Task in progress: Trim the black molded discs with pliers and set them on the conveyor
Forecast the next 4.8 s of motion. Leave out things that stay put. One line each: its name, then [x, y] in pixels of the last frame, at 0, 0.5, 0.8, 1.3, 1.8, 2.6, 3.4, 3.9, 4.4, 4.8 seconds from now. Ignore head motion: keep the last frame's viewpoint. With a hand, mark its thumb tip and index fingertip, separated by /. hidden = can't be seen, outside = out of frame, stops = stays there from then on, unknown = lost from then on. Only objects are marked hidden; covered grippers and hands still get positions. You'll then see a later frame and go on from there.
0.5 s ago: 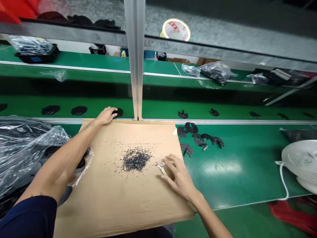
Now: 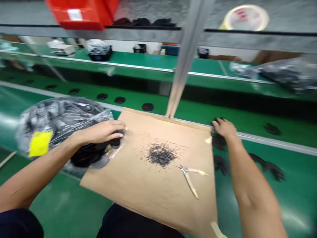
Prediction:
flat black disc: hidden [118, 132] [118, 131] [141, 142] [158, 150] [162, 153] [159, 157] [159, 161] stops
curved black molded piece: [217, 124] [220, 125] [223, 126] [171, 151] [166, 153] [167, 156] hidden hidden hidden hidden
left hand: [123, 133]/[127, 131] [117, 135]/[119, 131] [119, 133]/[120, 131] [137, 139]/[142, 139] [159, 148]/[164, 141] [159, 151]/[157, 147] [161, 160]/[163, 152] [162, 164]/[165, 155] [160, 164]/[164, 157] [162, 167]/[167, 157]

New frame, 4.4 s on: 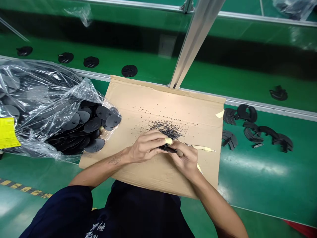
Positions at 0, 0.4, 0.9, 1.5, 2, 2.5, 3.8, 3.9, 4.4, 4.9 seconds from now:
yellow-handled cutting pliers: [199, 154] [199, 154] [199, 154] [199, 154] [197, 155] [187, 149] [184, 147] [183, 145] [179, 157] [170, 163]
flat black disc: [166, 148] [166, 148] [161, 148] [162, 154] [160, 144] [161, 142] [160, 143] [159, 142] [161, 139] [164, 143]
left hand: [167, 150]/[173, 143] [170, 154]/[176, 142] [170, 162]/[173, 142] [172, 163]/[173, 143] [167, 149]/[168, 140] [167, 148]/[166, 139] [168, 148]/[167, 141] [168, 147]/[169, 139] [166, 143]/[164, 136] [166, 144]/[171, 140]
right hand: [167, 148]/[164, 145] [165, 148]/[165, 146] [171, 148]/[169, 149] [171, 151]/[168, 148] [193, 158]/[199, 143] [185, 152]/[181, 140] [178, 148]/[179, 140] [178, 146]/[180, 137] [175, 158]/[174, 150] [168, 164]/[169, 154]

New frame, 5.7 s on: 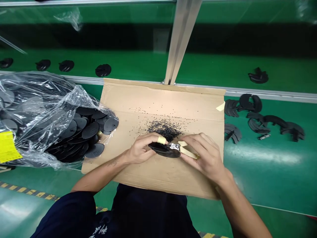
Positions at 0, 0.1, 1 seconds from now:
yellow-handled cutting pliers: [183, 150] [183, 150] [196, 147]
right hand: [178, 150]/[180, 139] [178, 150]/[179, 139] [188, 149]/[191, 139]

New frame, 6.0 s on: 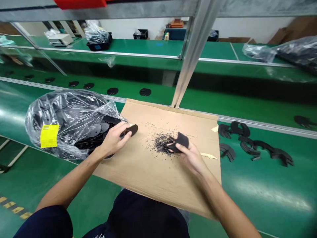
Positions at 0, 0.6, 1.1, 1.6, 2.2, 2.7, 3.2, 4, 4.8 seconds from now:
yellow-handled cutting pliers: [203, 158] [203, 158] [203, 158] [203, 158] [203, 158] [203, 158] [203, 158] [203, 158] [187, 139]
flat black disc: [130, 131] [170, 145] [171, 146] [170, 147] [167, 147] [168, 149] [167, 152] [165, 146] [161, 144]
left hand: [132, 131]/[135, 128] [166, 142]/[170, 135] [168, 144]/[171, 136] [168, 145]/[170, 137] [169, 149]/[170, 143] [169, 151]/[173, 143] [169, 153]/[171, 146] [167, 148]/[171, 141] [165, 142]/[165, 139]
right hand: [176, 142]/[173, 135] [171, 146]/[169, 141] [169, 146]/[169, 146] [169, 146]/[170, 147] [170, 149]/[170, 148] [170, 151]/[167, 149] [170, 152]/[168, 152] [172, 155]/[173, 144] [187, 144]/[182, 136]

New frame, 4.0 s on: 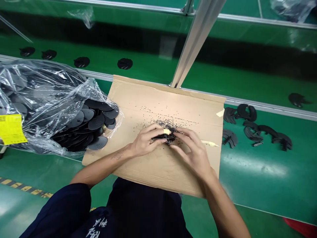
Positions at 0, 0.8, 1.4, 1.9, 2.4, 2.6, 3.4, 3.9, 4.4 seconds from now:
yellow-handled cutting pliers: [204, 145] [191, 128] [180, 140] [179, 141] [180, 138] [183, 136] [178, 143] [185, 138] [182, 141]
flat black disc: [164, 137] [159, 134] [160, 134] [159, 136] [162, 134] [159, 129] [165, 132] [165, 136] [166, 141]
left hand: [166, 139]/[171, 131] [164, 133]/[163, 127] [167, 138]/[167, 132] [166, 141]/[166, 134] [166, 136]/[168, 129] [163, 131]/[163, 124] [165, 135]/[164, 127] [165, 137]/[168, 132] [164, 138]/[168, 135]
right hand: [172, 146]/[173, 133] [191, 135]/[184, 123] [176, 142]/[175, 127] [176, 143]/[175, 131] [177, 137]/[179, 127] [179, 137]/[180, 126] [173, 147]/[171, 134] [180, 140]/[180, 127] [179, 143]/[178, 129]

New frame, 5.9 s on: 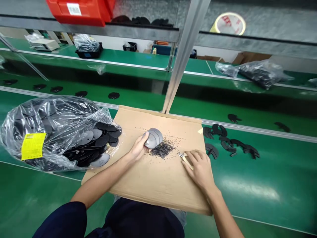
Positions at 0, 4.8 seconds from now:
left hand: [149, 130]/[153, 138] [111, 125]/[110, 126]

